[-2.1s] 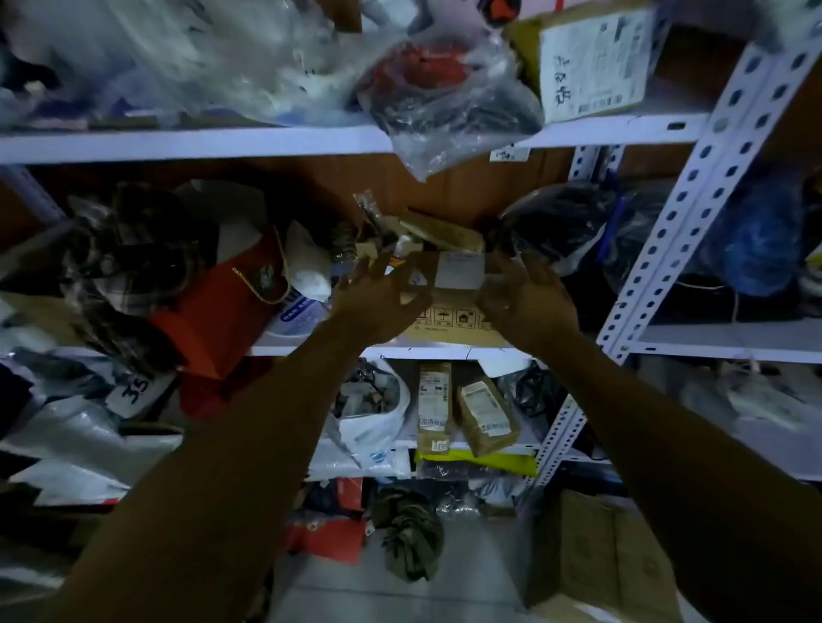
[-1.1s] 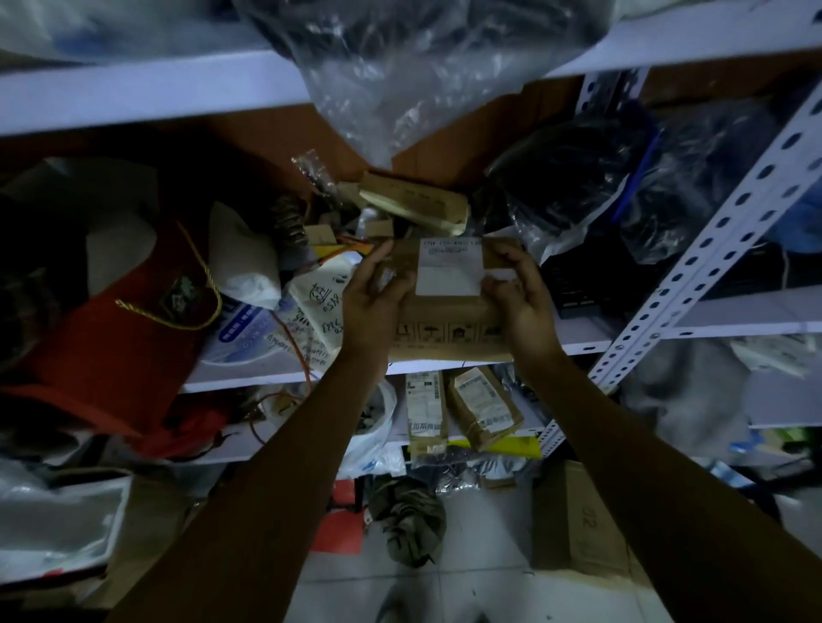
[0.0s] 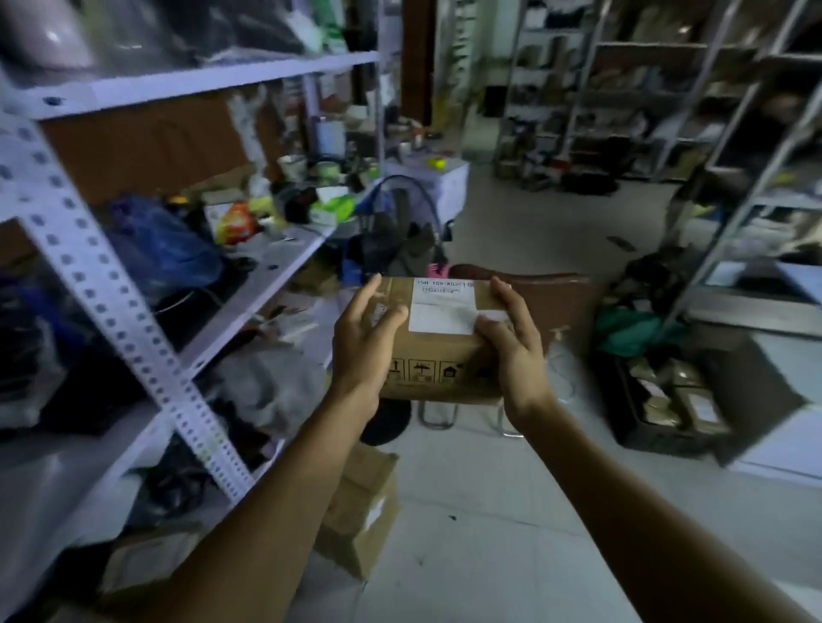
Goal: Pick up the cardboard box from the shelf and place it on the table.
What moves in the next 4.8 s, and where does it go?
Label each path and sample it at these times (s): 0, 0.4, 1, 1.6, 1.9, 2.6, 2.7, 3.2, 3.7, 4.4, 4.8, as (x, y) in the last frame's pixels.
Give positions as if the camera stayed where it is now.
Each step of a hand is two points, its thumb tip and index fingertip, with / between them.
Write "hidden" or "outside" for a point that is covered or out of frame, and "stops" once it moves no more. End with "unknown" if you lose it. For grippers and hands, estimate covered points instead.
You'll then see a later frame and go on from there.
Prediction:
taped cardboard box with printed handling symbols: (439, 337) (693, 351) outside outside outside outside outside outside outside outside outside
left hand: (403, 305)/(384, 272) (667, 309)/(640, 273) outside outside outside outside outside outside outside outside outside
right hand: (480, 320)/(489, 278) (753, 338)/(773, 303) outside outside outside outside outside outside outside outside outside

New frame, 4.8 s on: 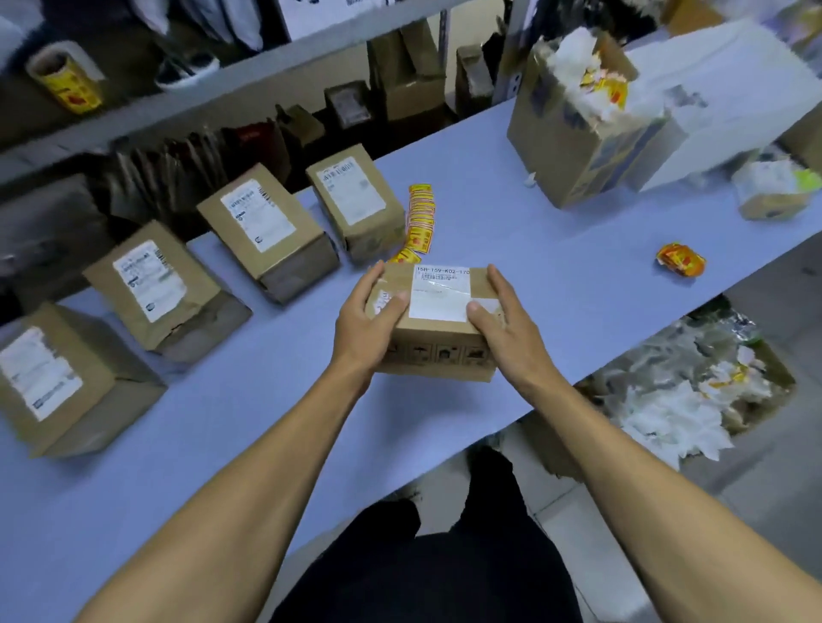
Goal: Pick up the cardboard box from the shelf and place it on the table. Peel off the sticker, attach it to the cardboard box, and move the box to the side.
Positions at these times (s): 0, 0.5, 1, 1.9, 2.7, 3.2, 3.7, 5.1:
taped cardboard box with printed handling symbols: (438, 319) (398, 314) (385, 320) stops
yellow and red fragile sticker: (406, 257) (406, 257) (406, 257) (408, 271) (408, 240) (431, 251) (428, 276) (360, 266)
yellow and red fragile sticker: hidden hidden hidden hidden (406, 261) (423, 265) (427, 287) (426, 271)
left hand: (403, 293)/(386, 262) (368, 315)/(331, 297) (366, 331)/(334, 304) (409, 298)/(382, 272) (376, 260)/(363, 252) (391, 290)/(380, 274) (402, 302)/(377, 275) (373, 243)/(367, 241)
right hand: (472, 301)/(490, 262) (422, 296)/(417, 257) (411, 297)/(404, 265) (417, 280)/(413, 270) (405, 254)/(404, 222) (424, 257)/(428, 247) (432, 273)/(434, 274) (377, 239)/(378, 250)

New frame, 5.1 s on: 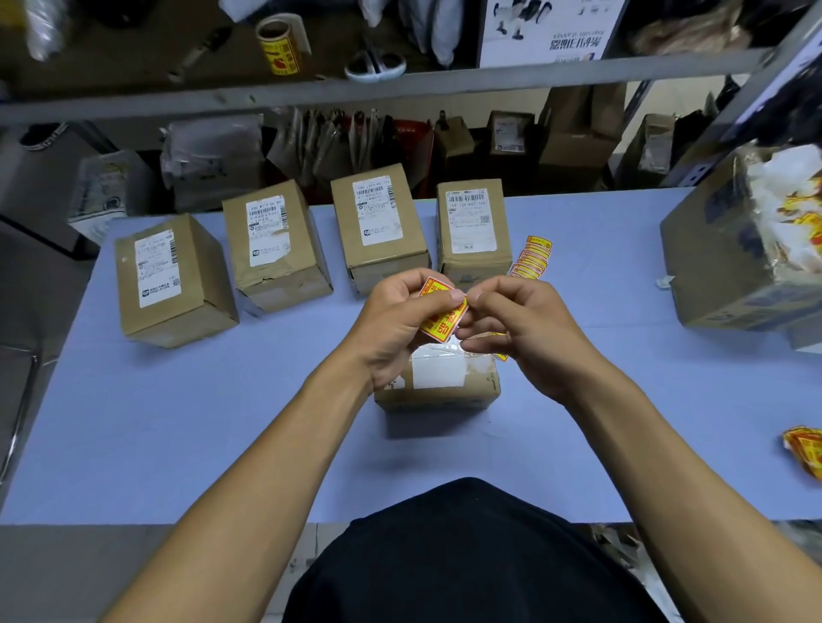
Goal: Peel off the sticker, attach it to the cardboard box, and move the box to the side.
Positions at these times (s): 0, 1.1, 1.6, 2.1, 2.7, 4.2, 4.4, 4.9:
yellow and red fragile sticker: (441, 310) (417, 291) (419, 291) (460, 296) (451, 297) (478, 341) (481, 362) (480, 376)
left hand: (462, 297)/(457, 293) (442, 286)/(434, 280) (443, 285)/(435, 273) (457, 295)/(460, 286) (425, 298)/(434, 301) (461, 340)/(464, 346) (461, 362)/(463, 371) (459, 377)/(457, 388)
right hand: (468, 294)/(463, 308) (452, 286)/(444, 298) (450, 284)/(446, 299) (465, 285)/(462, 297) (532, 318)/(526, 330) (479, 340)/(487, 343) (484, 360)/(495, 360) (491, 365)/(493, 370)

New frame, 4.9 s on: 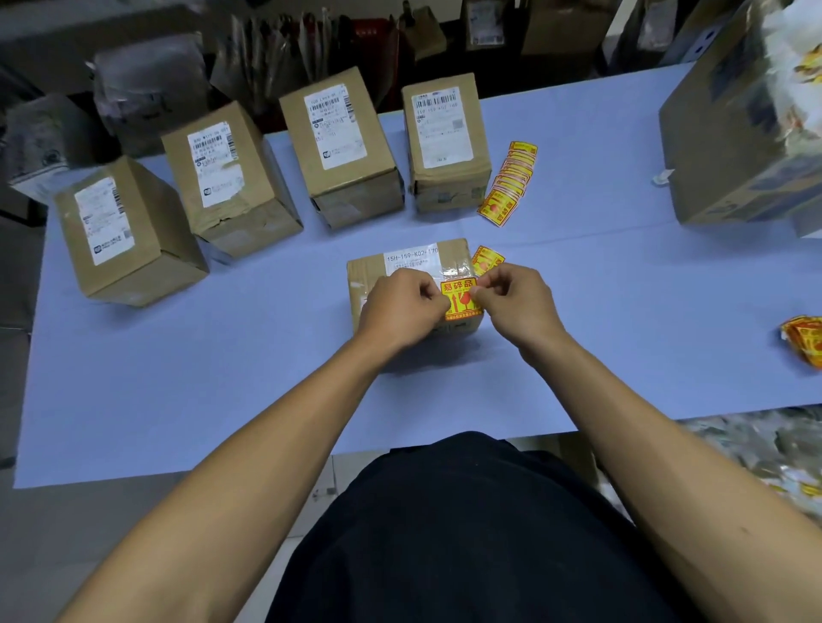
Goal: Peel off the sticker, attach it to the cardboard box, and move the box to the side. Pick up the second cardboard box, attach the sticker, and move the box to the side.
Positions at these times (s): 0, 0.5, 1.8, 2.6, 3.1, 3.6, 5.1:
taped cardboard box with printed handling symbols: (414, 288) (414, 288) (410, 286) (619, 190) (616, 179) (617, 175) (618, 185)
yellow and red fragile sticker: (460, 298) (461, 298) (456, 298) (670, 211) (667, 190) hidden (671, 190)
left hand: (438, 301)/(437, 313) (441, 302)/(431, 311) (386, 276)/(382, 279) (597, 162)/(581, 168) (596, 156)/(583, 164) (584, 147)/(562, 113) (440, 101)/(422, 124)
right hand: (472, 286)/(473, 290) (478, 289)/(476, 295) (443, 265)/(458, 254) (666, 175)/(656, 170) (659, 161)/(650, 161) (658, 151)/(684, 131) (460, 111)/(466, 105)

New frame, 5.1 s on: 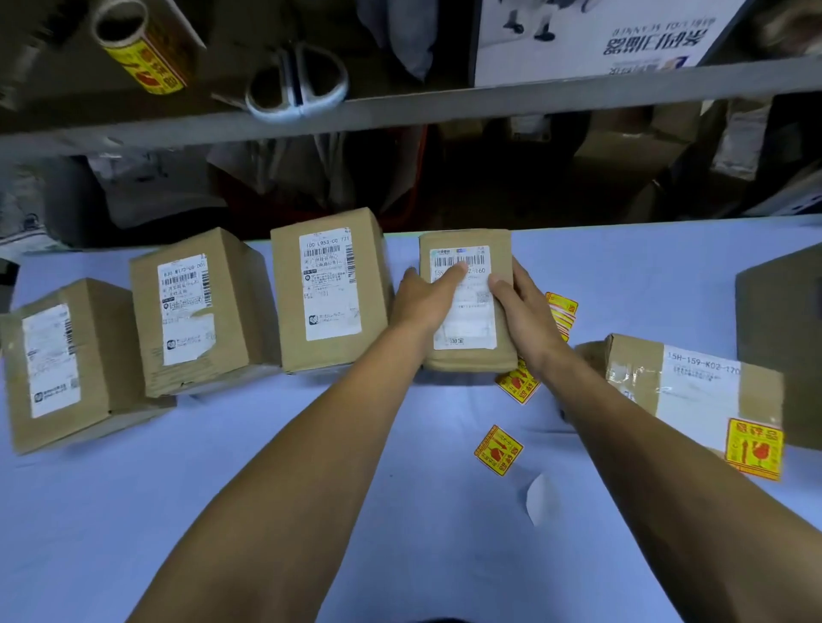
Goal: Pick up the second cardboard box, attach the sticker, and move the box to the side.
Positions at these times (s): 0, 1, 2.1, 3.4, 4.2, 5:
small cardboard box with barcode label: (466, 301) (412, 488) (395, 510) stops
yellow and red fragile sticker: (498, 450) (498, 450) (497, 457) outside outside (392, 527)
left hand: (464, 262)/(440, 271) (404, 455)/(404, 451) (427, 488)/(408, 421) outside outside (354, 525)/(359, 542)
right hand: (488, 278)/(496, 257) (426, 472)/(440, 421) (506, 460)/(508, 450) outside (401, 620)/outside (529, 519)/(513, 531)

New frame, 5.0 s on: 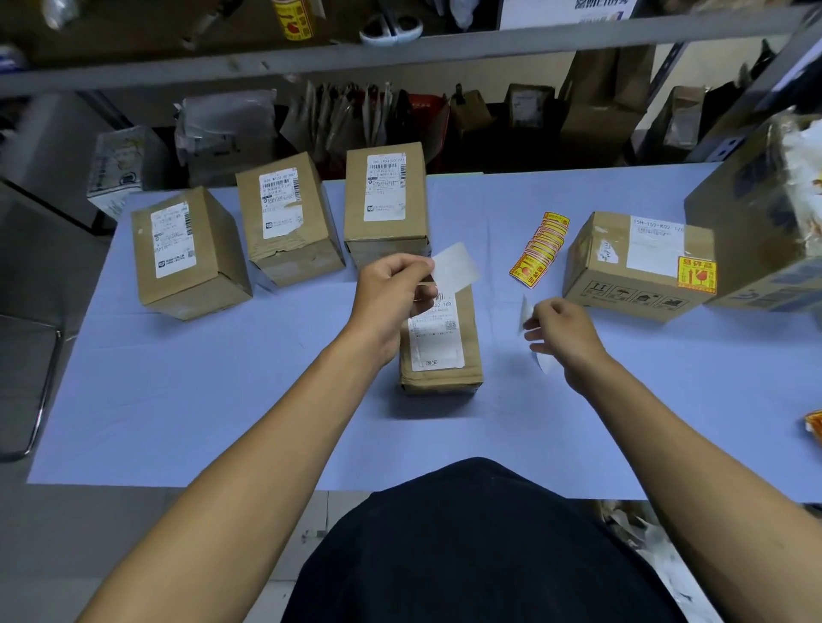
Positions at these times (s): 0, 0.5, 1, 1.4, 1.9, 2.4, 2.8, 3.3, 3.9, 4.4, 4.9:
yellow and red fragile sticker: (453, 268) (451, 296) (454, 297) (455, 298) (449, 311) (457, 332) (461, 359) stops
white sticker backing paper: (525, 315) (516, 321) (512, 328) hidden hidden hidden hidden hidden (510, 341) (510, 341) hidden
left hand: (429, 266)/(434, 270) (426, 287)/(430, 292) (430, 288)/(433, 292) (431, 290)/(434, 294) (436, 309)/(436, 311) (448, 328)/(446, 326) (448, 354)/(444, 355) (442, 350)/(444, 360) (449, 353)/(431, 359) (433, 350)/(415, 313) (424, 324)/(405, 314)
right hand: (540, 309)/(529, 321) (520, 340)/(511, 342) (517, 344)/(521, 346) (499, 342)/(504, 321) (467, 315)/(462, 311) (463, 329)/(466, 330) (473, 350)/(475, 357) (477, 354)/(479, 366) (476, 356)/(482, 367) (450, 369)/(457, 354) (476, 317)/(477, 319)

